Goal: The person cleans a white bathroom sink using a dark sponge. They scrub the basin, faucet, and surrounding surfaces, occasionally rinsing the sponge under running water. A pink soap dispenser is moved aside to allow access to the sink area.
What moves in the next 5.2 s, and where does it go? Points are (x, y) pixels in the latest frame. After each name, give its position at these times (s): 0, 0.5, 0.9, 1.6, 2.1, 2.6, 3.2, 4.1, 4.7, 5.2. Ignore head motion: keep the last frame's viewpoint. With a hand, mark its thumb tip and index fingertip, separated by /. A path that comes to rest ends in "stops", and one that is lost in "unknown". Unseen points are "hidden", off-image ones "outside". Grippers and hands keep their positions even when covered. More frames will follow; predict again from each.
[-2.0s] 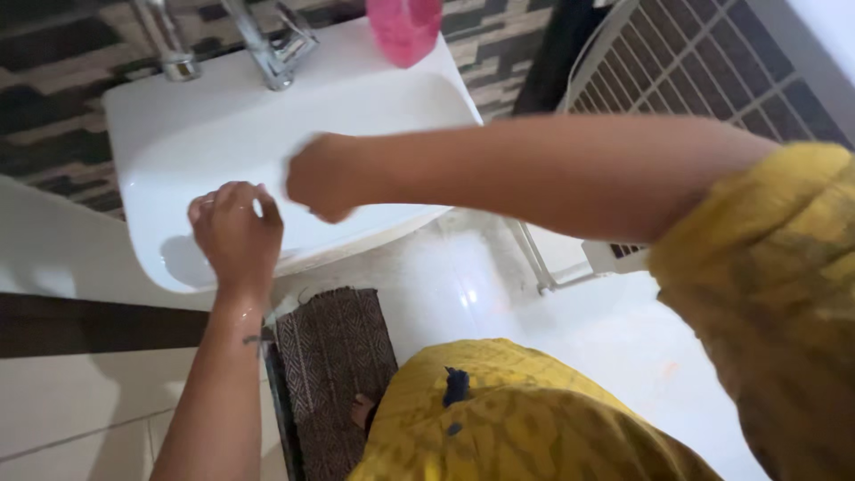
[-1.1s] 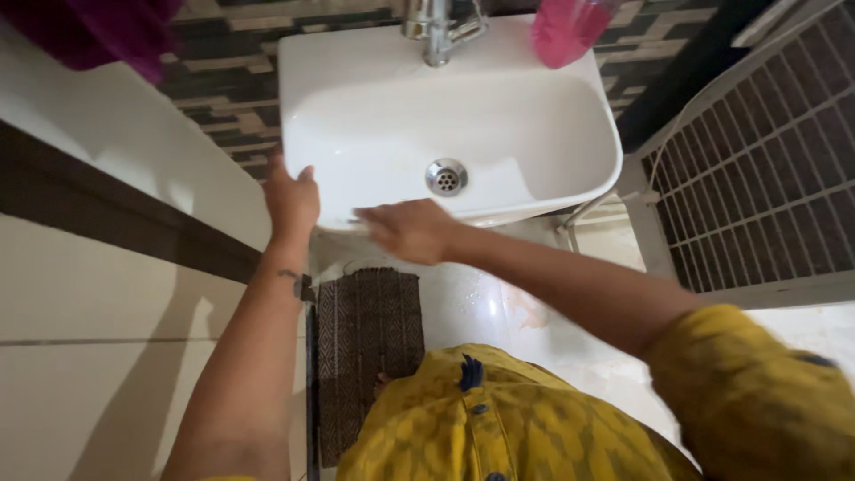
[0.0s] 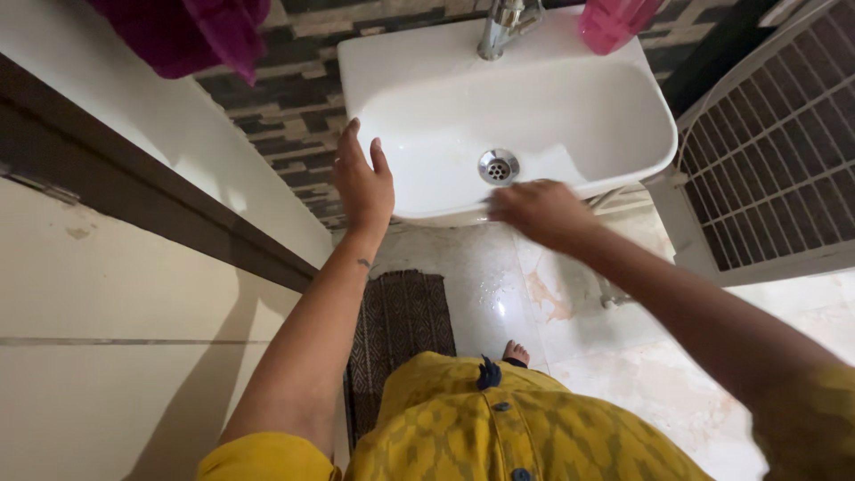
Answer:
dark scrub sponge: (493, 206) (431, 212) (413, 217) (420, 203) (389, 132) (450, 169) (370, 85) (417, 77) (434, 26) (372, 20)
left hand: (374, 140)/(354, 120) (417, 220)/(415, 193) (398, 210)/(406, 199) (401, 212)/(401, 216) (391, 170)/(386, 156) (439, 209)/(450, 173) (365, 113)/(362, 98) (401, 93)/(397, 81) (378, 104)/(330, 80) (375, 102)/(339, 77)
right hand: (493, 218)/(495, 206) (420, 235)/(420, 210) (462, 240)/(465, 208) (447, 236)/(467, 210) (445, 236)/(469, 212) (448, 235)/(473, 215) (443, 234)/(468, 210) (425, 84)/(429, 59) (410, 78)/(406, 25) (361, 71)/(359, 20)

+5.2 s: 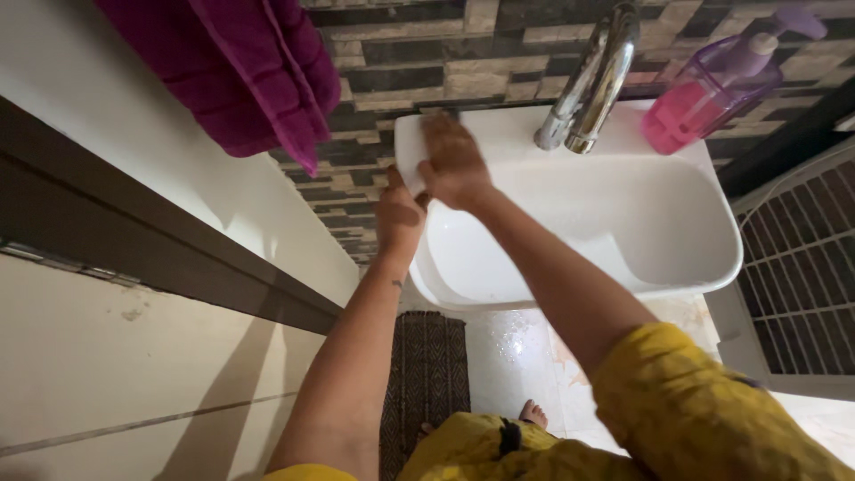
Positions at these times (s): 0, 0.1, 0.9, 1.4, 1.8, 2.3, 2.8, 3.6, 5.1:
dark scrub sponge: (440, 120) (414, 129) (459, 156) (535, 157) (546, 159) (594, 158) (563, 168) (525, 165) (529, 191)
left hand: (431, 191)/(400, 165) (424, 187)/(403, 167) (454, 177)/(462, 150) (540, 175)/(540, 155) (542, 180)/(546, 171) (591, 177)/(599, 162) (549, 182)/(567, 170) (516, 180)/(528, 164) (538, 209)/(543, 212)
right hand: (423, 164)/(427, 118) (407, 173)/(399, 137) (599, 176)/(613, 144) (588, 178)/(599, 151) (592, 172)/(603, 140) (631, 176)/(614, 160) (644, 184)/(623, 164) (654, 181)/(636, 164) (675, 224)/(667, 219)

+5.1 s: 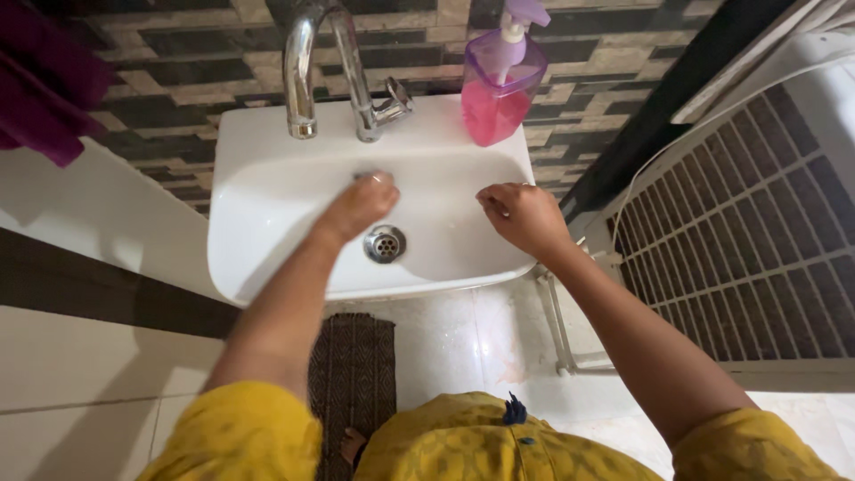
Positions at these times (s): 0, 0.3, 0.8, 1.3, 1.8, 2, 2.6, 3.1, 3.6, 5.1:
dark scrub sponge: (370, 179) (447, 204) (373, 219) (279, 199) (223, 206) (225, 215) (250, 223) (315, 208) (414, 198) (456, 111)
pink soap dispenser with purple pump: (501, 86) (501, 86) (518, 83) (430, 174) (221, 134) (207, 98) (230, 86) stops
left hand: (382, 197)/(387, 199) (442, 204)/(449, 202) (378, 216)/(369, 203) (279, 193)/(270, 179) (209, 195)/(206, 195) (214, 206)/(213, 204) (244, 210)/(237, 203) (301, 194)/(304, 183) (390, 175)/(394, 175) (367, 135)/(348, 120)
right hand: (486, 204)/(481, 199) (498, 180)/(509, 159) (485, 102)/(558, 70) (411, 205)/(462, 155) (214, 178)/(270, 107) (199, 125)/(261, 63) (238, 121)/(281, 52) (317, 186)/(318, 187) (432, 181)/(444, 184) (447, 134)/(467, 104)

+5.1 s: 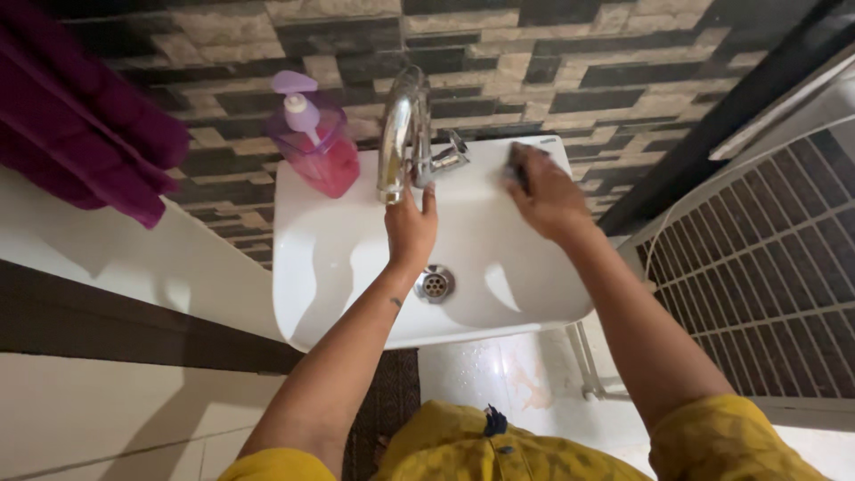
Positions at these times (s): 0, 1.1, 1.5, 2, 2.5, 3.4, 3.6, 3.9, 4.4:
dark scrub sponge: (518, 163) (544, 161) (544, 175) (553, 188) (574, 209) (601, 261) (577, 191) (588, 219) (608, 272)
left hand: (431, 186)/(412, 171) (441, 194)/(439, 187) (475, 201)/(484, 187) (470, 199)/(475, 183) (485, 203)/(484, 191) (534, 220)/(538, 173) (530, 223)/(538, 173) stops
right hand: (510, 185)/(527, 155) (539, 172)/(553, 142) (519, 201)/(542, 157) (530, 220)/(542, 169) (554, 227)/(597, 180) (575, 286)/(584, 259) (546, 223)/(579, 189) (562, 154)/(548, 160) (628, 252)/(569, 269)

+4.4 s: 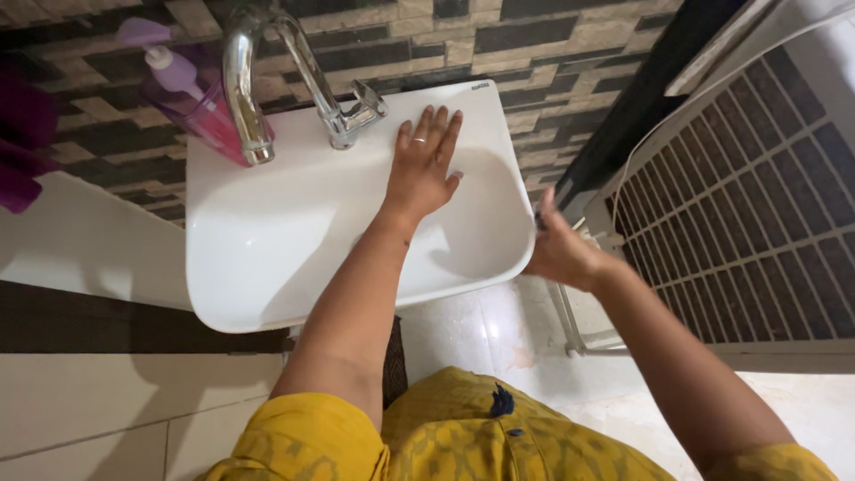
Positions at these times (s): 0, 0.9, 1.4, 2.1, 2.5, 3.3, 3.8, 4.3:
dark scrub sponge: (538, 215) (505, 156) hidden hidden hidden hidden hidden (528, 206)
left hand: (458, 175)/(457, 114) (467, 167)/(451, 112) (478, 167)/(461, 113) (482, 167)/(459, 112) (481, 167)/(457, 112) (473, 167)/(447, 112) (482, 183)/(452, 115) (455, 185)/(447, 152)
right hand: (551, 191)/(504, 216) (500, 162)/(515, 146) (543, 190)/(509, 195) (529, 179)/(503, 178) (515, 76)/(481, 90) (511, 115)/(483, 130) (506, 203)/(484, 202) (519, 225)/(516, 197)

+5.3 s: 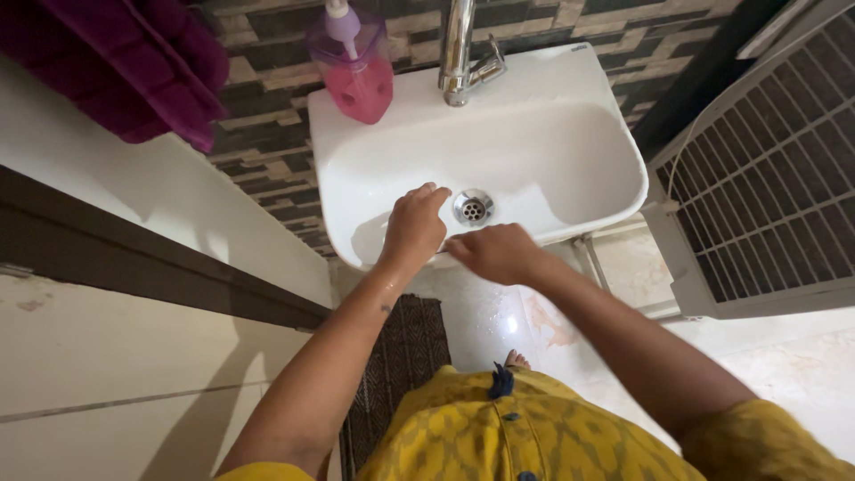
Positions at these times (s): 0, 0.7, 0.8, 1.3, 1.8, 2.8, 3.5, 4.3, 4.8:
dark scrub sponge: hidden (566, 143) (578, 142) (519, 230) (533, 210) (538, 147) (544, 125) (578, 102) (398, 136)
left hand: (431, 213)/(445, 192) (440, 208)/(441, 210) (439, 207)/(440, 209) (479, 216)/(480, 211) (515, 234)/(531, 217) (521, 169)/(545, 164) (530, 153)/(542, 135) (567, 117)/(576, 112) (375, 144)/(386, 141)
right hand: (452, 247)/(463, 257) (582, 184)/(562, 137) (585, 177)/(583, 133) (521, 232)/(527, 231) (581, 173)/(581, 168) (593, 171)/(585, 170) (587, 167)/(580, 171) (586, 169)/(582, 169) (580, 174)/(580, 174)

